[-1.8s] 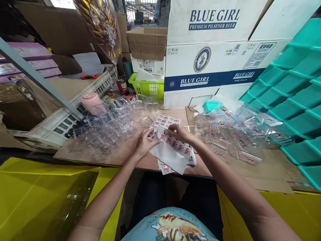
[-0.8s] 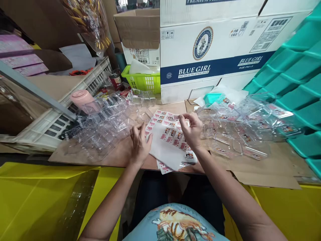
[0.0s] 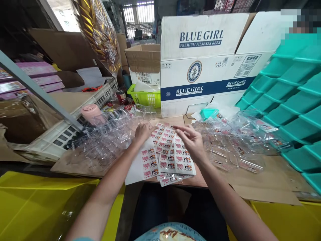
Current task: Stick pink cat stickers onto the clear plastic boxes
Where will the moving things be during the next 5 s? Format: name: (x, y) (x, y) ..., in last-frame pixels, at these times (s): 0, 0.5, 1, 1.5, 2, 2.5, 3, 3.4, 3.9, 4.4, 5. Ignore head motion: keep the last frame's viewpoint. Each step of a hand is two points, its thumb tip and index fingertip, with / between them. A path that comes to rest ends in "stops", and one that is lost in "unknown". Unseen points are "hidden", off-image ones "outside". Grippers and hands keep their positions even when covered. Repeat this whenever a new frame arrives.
white sticker backing sheet, partly used: (142, 162) (142, 162) (142, 162) (142, 162) (142, 162) (142, 162) (142, 162) (142, 162) (140, 157) (157, 163) (166, 165)
clear plastic box: (146, 126) (159, 137) (167, 151) (167, 151) (168, 151) (167, 152) (173, 148) (219, 125) hidden hidden hidden
pink cat sticker: (170, 127) (178, 137) (171, 150) (169, 151) (169, 151) (169, 152) (174, 148) hidden hidden hidden hidden
left hand: (158, 128)/(153, 127) (158, 134)/(160, 133) (171, 153)/(167, 148) (171, 155)/(169, 149) (171, 156)/(169, 147) (166, 150)/(166, 149) (167, 148)/(167, 148) (165, 156)/(160, 144) (149, 159)/(151, 155) (151, 152)/(148, 138) (158, 153)/(159, 151)
right hand: (177, 131)/(174, 128) (193, 150)/(185, 138) (193, 167)/(180, 152) (188, 166)/(178, 154) (186, 164)/(177, 153) (183, 164)/(175, 153) (171, 166)/(176, 146) (215, 134)/(223, 119) (172, 145)/(173, 141) (160, 152)/(160, 154) (160, 153)/(158, 150)

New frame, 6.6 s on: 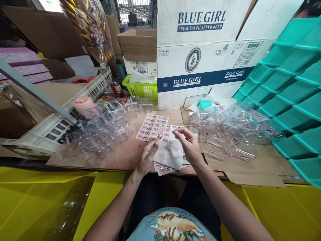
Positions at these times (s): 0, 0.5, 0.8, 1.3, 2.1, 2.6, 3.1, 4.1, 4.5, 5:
white sticker backing sheet, partly used: (170, 153) (174, 144) (170, 152) (172, 145) stops
clear plastic box: hidden hidden hidden hidden (115, 132) (113, 134) (162, 147) (164, 149) stops
pink cat sticker: (161, 137) (165, 139) (167, 144) (188, 132) hidden hidden (175, 140) (168, 150) stops
left hand: (158, 144)/(164, 139) (175, 160)/(165, 133) (162, 145)/(163, 141) (153, 141)/(148, 129) (120, 139)/(124, 132) (123, 138)/(125, 131) (163, 147)/(164, 141) (169, 154)/(169, 146) stops
right hand: (176, 132)/(175, 133) (170, 142)/(169, 143) (174, 142)/(173, 142) (192, 136)/(190, 133) (125, 127)/(139, 108) (142, 124)/(154, 104) (185, 161)/(179, 140) (182, 166)/(174, 152) (180, 165)/(172, 151) (179, 163)/(171, 152)

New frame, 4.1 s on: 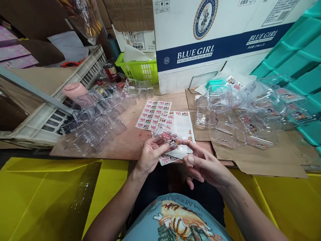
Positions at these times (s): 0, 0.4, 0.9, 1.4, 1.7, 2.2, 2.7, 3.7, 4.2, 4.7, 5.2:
white sticker backing sheet, partly used: (178, 133) (178, 133) (178, 133) (178, 133) (178, 133) (178, 133) (178, 133) (178, 133) (169, 137) (165, 142) (168, 141)
clear plastic box: (166, 139) (166, 139) (166, 139) (166, 139) (167, 139) (169, 138) (166, 137) (205, 114) hidden hidden hidden
pink cat sticker: hidden hidden hidden hidden hidden hidden hidden hidden (163, 126) (160, 125) (169, 119)
left hand: (171, 144)/(172, 136) (172, 145)/(172, 137) (171, 146)/(171, 137) (166, 142)/(169, 138) (165, 137)/(169, 137) (167, 135)/(170, 138) (167, 134)/(168, 134) (159, 132)/(155, 121) (162, 139)/(163, 134) (158, 132)/(158, 132) (155, 131)/(157, 133)
right hand: (187, 158)/(177, 143) (185, 158)/(176, 141) (183, 156)/(174, 142) (180, 155)/(173, 142) (178, 153)/(172, 141) (174, 155)/(182, 132) (181, 154)/(177, 133) (201, 119)/(199, 111) (180, 115)/(179, 104) (165, 126)/(164, 122) (174, 119)/(171, 124)

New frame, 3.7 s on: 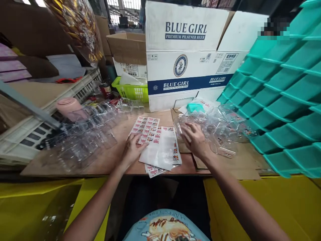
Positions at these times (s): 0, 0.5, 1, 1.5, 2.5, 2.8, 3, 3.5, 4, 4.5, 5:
white sticker backing sheet, partly used: (160, 148) (157, 148) (154, 152) (156, 152) (121, 149) (121, 149) (123, 143) (152, 141) (142, 135) stops
clear plastic box: hidden hidden hidden hidden hidden hidden hidden hidden (120, 126) (150, 148) (151, 147)
pink cat sticker: hidden (152, 139) (149, 138) (157, 133) (156, 141) (162, 129) (175, 124) (170, 117) (152, 135) (154, 150) (153, 149)
left hand: (148, 144)/(145, 135) (151, 150)/(152, 146) (148, 144)/(147, 144) (145, 143)/(146, 145) (149, 144)/(146, 136) (152, 152)/(146, 137) (143, 151)/(134, 136) (143, 138)/(144, 128) (128, 128)/(132, 129) (154, 153)/(153, 143) (156, 153)/(156, 146)
right hand: (182, 133)/(180, 127) (166, 130)/(165, 120) (154, 139)/(153, 135) (161, 132)/(159, 136) (162, 141)/(161, 142) (166, 141)/(166, 132) (167, 142)/(173, 127) (163, 146)/(171, 127) (158, 153)/(155, 140) (167, 162)/(161, 155) (164, 160)/(158, 155)

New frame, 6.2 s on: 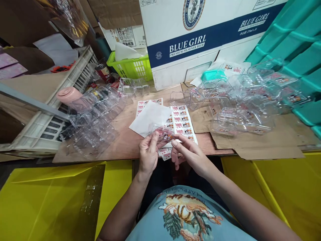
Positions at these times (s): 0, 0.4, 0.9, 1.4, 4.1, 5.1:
clear plastic box: (161, 134) (162, 133) (163, 131) (164, 129) (160, 141) (269, 83)
pink cat sticker: (164, 135) (163, 134) (164, 132) (168, 130) (160, 142) hidden
left hand: (159, 133)/(163, 132) (160, 134)/(165, 131) (161, 131)/(164, 128) (165, 129)/(167, 125) (142, 143)/(156, 140) (146, 125)/(140, 118)
right hand: (172, 142)/(167, 139) (169, 145)/(169, 134) (171, 144)/(170, 129) (175, 138)/(173, 125) (180, 136)/(169, 124) (272, 94)/(291, 70)

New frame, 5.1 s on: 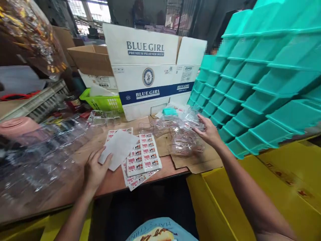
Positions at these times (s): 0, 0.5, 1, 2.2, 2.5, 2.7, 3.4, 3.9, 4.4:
white sticker backing sheet, partly used: (118, 149) (122, 146) (138, 172) (139, 173) (139, 178) (141, 176) (141, 178) (143, 179) (142, 181)
left hand: (114, 153)/(109, 147) (108, 147)/(109, 146) (129, 168)/(125, 151) (135, 157)/(136, 156) (137, 158)/(138, 157) stops
right hand: (194, 126)/(199, 114) (177, 137)/(180, 126) (143, 160)/(142, 155) (141, 149)/(141, 150) (138, 155)/(136, 157) (142, 148)/(142, 153) (142, 153)/(139, 154) (144, 148)/(144, 153) (144, 151)/(143, 154)

